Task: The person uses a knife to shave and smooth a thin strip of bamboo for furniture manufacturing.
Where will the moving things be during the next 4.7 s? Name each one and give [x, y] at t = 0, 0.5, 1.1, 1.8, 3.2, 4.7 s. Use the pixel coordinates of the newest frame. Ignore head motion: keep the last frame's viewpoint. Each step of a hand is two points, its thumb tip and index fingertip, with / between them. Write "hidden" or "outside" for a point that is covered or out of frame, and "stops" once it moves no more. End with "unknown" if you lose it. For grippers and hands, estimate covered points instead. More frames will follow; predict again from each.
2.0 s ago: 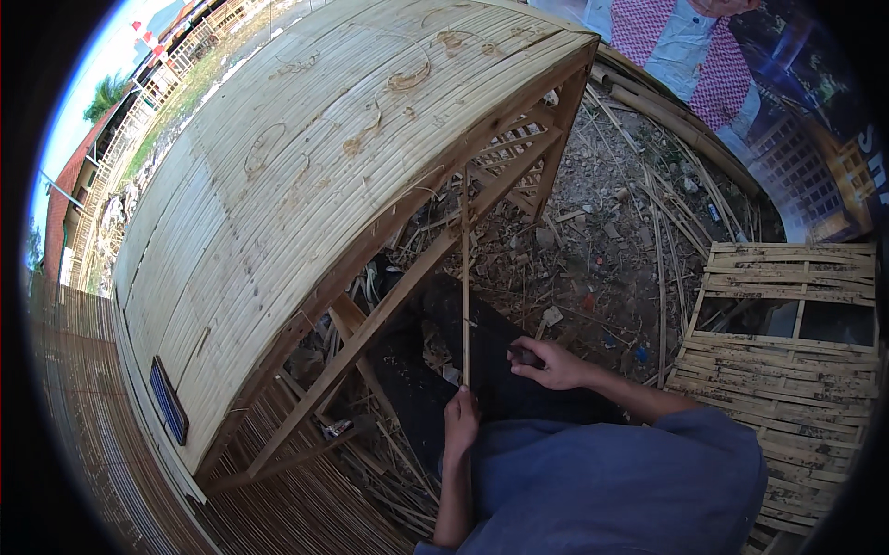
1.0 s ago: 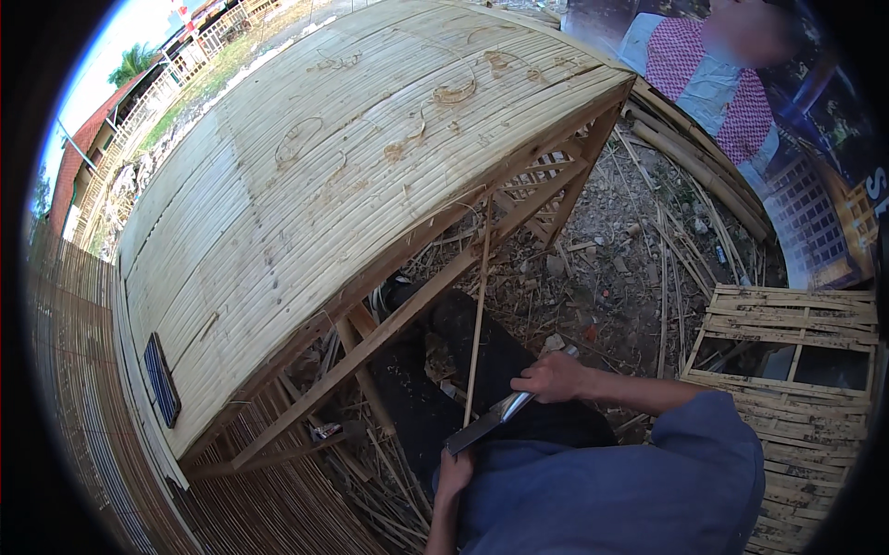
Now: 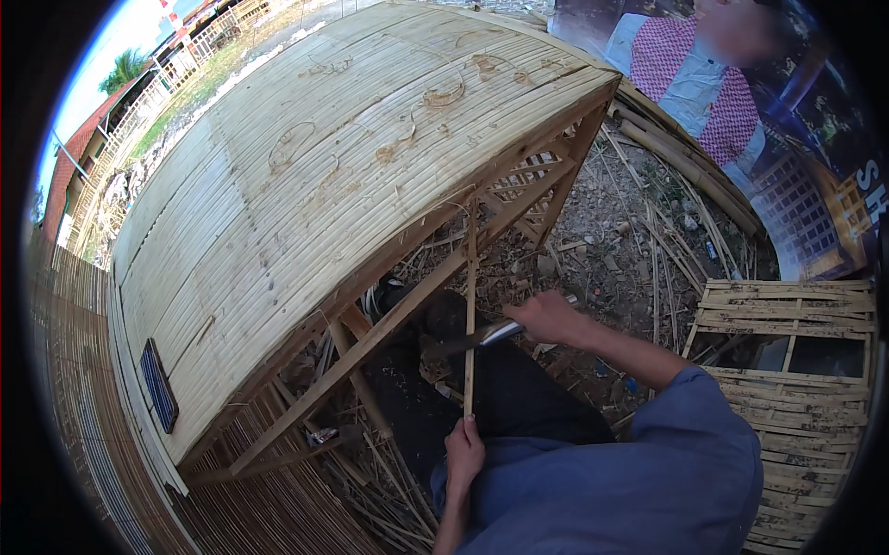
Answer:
long thin bamboo strip: [471, 326] [448, 338] [466, 329] [468, 333] [475, 326] [476, 332]
knife with metal handle: [492, 334] [513, 292] [485, 402] [499, 344] [504, 351] [515, 280]
left hand: [468, 412]/[473, 423] [453, 419]/[462, 432] [465, 426]/[463, 417] [459, 429]/[467, 447] [463, 428]/[469, 444] [460, 434]/[458, 446]
right hand: [528, 320]/[514, 309] [547, 294]/[537, 278] [505, 371]/[502, 367] [535, 331]/[525, 322] [530, 305]/[516, 298] [524, 296]/[524, 283]

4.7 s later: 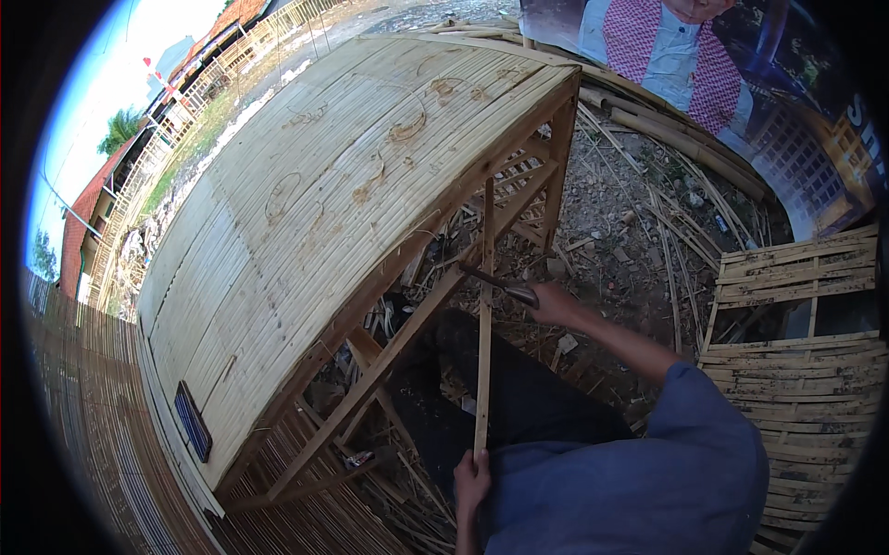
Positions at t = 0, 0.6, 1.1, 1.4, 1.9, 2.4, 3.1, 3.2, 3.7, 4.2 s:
long thin bamboo strip: [485, 347] [492, 342] [498, 391] [503, 400] [493, 444] [474, 436] [443, 460] [448, 456] [444, 457] [381, 482]
knife with metal handle: [517, 291] [561, 332] [564, 363] [548, 381] [529, 369] [468, 396] [435, 410] [438, 410] [439, 412] [398, 402]
left hand: [480, 445]/[481, 458] [491, 433]/[484, 443] [494, 468]/[486, 479] [495, 471]/[488, 479] [482, 471]/[476, 475] [467, 479]/[465, 482] [443, 469]/[441, 475] [446, 466]/[446, 473] [441, 468]/[449, 479] [389, 479]/[380, 482]
right hand: [527, 305]/[526, 293] [557, 359]/[566, 352] [554, 374]/[565, 364] [535, 400]/[549, 382] [513, 388]/[522, 356] [477, 404]/[469, 367] [441, 415]/[433, 376] [444, 415]/[435, 376] [440, 418]/[437, 384] [401, 414]/[405, 382]

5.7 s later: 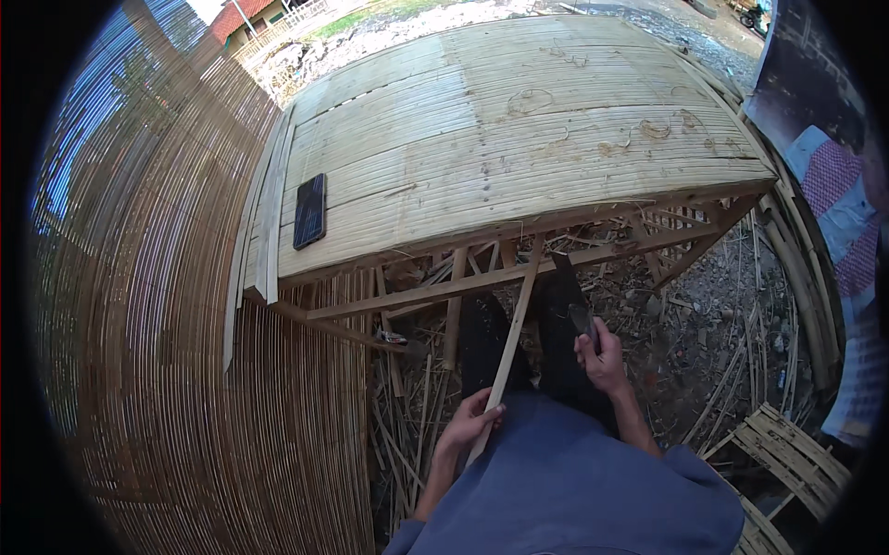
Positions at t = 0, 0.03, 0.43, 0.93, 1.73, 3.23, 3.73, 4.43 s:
long thin bamboo strip: [510, 347] [513, 344] [522, 332] [524, 338] [521, 332] [566, 329] [563, 327] [557, 317]
knife with metal handle: [581, 315] [584, 308] [577, 294] [591, 332] [583, 338] [572, 362] [568, 357] [564, 351]
left hand: [500, 402]/[500, 386] [502, 402]/[501, 382] [507, 398]/[513, 390] [510, 371]/[512, 376] [520, 355]/[524, 356] [544, 360]/[538, 382] [545, 360]/[536, 379] [541, 354]/[536, 370]
right hand: [576, 334]/[578, 327] [579, 325]/[580, 321] [576, 311]/[574, 311] [581, 349]/[590, 343] [574, 351]/[583, 346] [578, 364]/[586, 360] [587, 359]/[589, 351] [581, 354]/[583, 348]

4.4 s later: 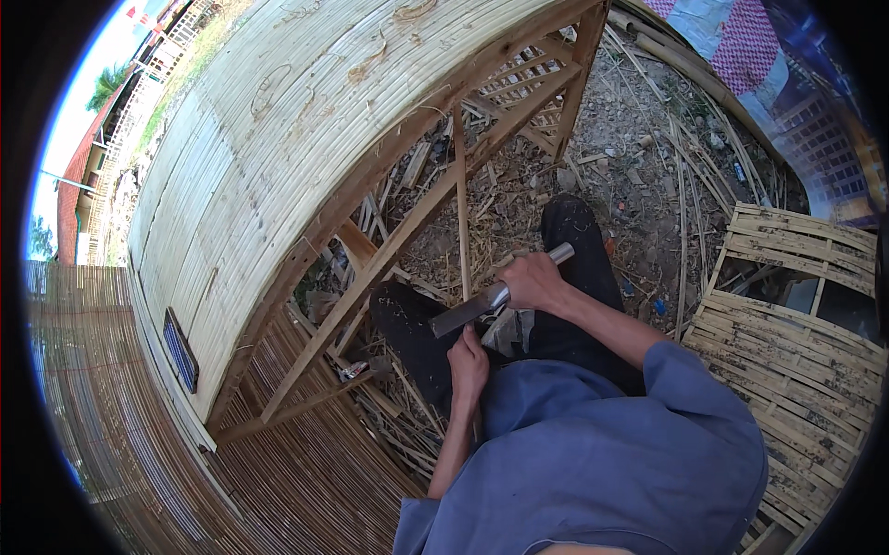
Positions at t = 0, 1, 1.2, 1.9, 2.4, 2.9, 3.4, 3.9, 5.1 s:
long thin bamboo strip: [464, 266] [467, 267] [466, 263] [465, 268] [465, 269] [471, 271] [468, 281] [469, 285] [475, 294]
knife with metal handle: [493, 297] [497, 253] [505, 282] [488, 253] [499, 280] [502, 238] [495, 264] [495, 264] [506, 259]
left hand: [469, 317]/[478, 333] [477, 323]/[475, 333] [478, 320]/[476, 328] [476, 324]/[472, 332] [476, 327]/[472, 335] [489, 333]/[470, 333] [480, 338]/[465, 338] [377, 375]/[272, 353] [479, 346]/[471, 335]
right hand: [512, 289]/[511, 280] [518, 272]/[515, 266] [526, 283]/[522, 273] [511, 272]/[511, 264] [518, 267]/[515, 260] [508, 261]/[512, 253] [506, 274]/[509, 262] stops

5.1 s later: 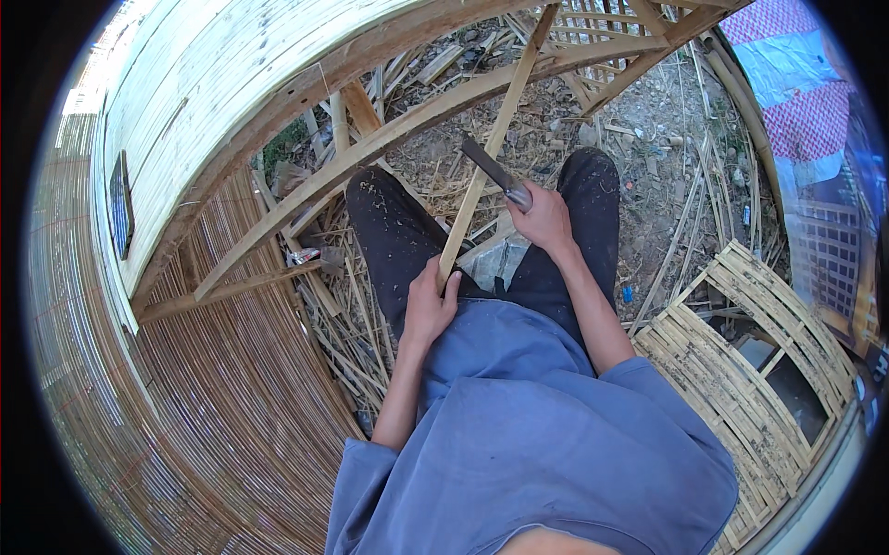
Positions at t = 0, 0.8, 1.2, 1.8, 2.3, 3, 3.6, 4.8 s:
long thin bamboo strip: [465, 212] [474, 198] [470, 198] [475, 190] [478, 183] [479, 185] [477, 183] [462, 164]
knife with metal handle: [510, 186] [506, 190] [494, 206] [496, 212] [491, 216] [500, 168] [514, 162] [495, 192]
left hand: [453, 269]/[447, 254] [457, 246]/[460, 248] [458, 245]/[458, 250] [458, 248]/[450, 253] [459, 248]/[451, 254] [457, 243]/[454, 250] [456, 240]/[452, 250] [447, 218]/[449, 224]
right hand: [510, 198]/[519, 191] [506, 207]/[519, 187] [495, 219]/[507, 196] [494, 217]/[518, 201] [488, 232]/[505, 212] [501, 180]/[514, 176] [505, 177]/[518, 173] [493, 200]/[508, 191]

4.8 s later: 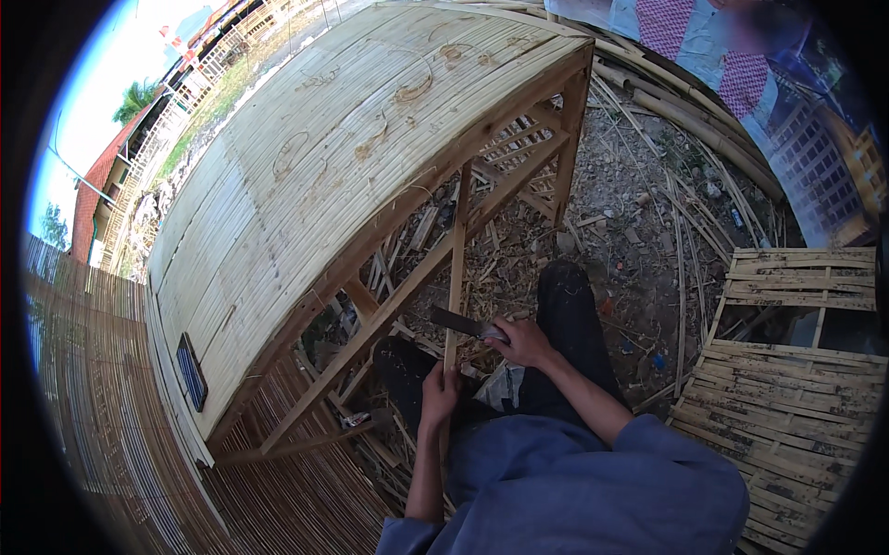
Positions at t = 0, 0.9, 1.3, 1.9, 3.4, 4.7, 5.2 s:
long thin bamboo strip: [453, 316] [427, 356] [436, 361] [448, 332] [476, 330] stops
knife with metal handle: [485, 330] [490, 338] [484, 348] [492, 354] [494, 307] [509, 255] [505, 280]
left hand: [451, 362]/[456, 367] [414, 443]/[412, 453] [433, 417]/[417, 426] [448, 362]/[445, 359] [470, 383]/[473, 393] [475, 394]/[470, 401] [474, 397]/[470, 403]
right hand: [485, 337]/[496, 325] [483, 350]/[492, 328] [483, 358]/[491, 337] [494, 362]/[494, 334] [492, 316]/[506, 293] [505, 248]/[525, 241] [503, 284]/[519, 269]

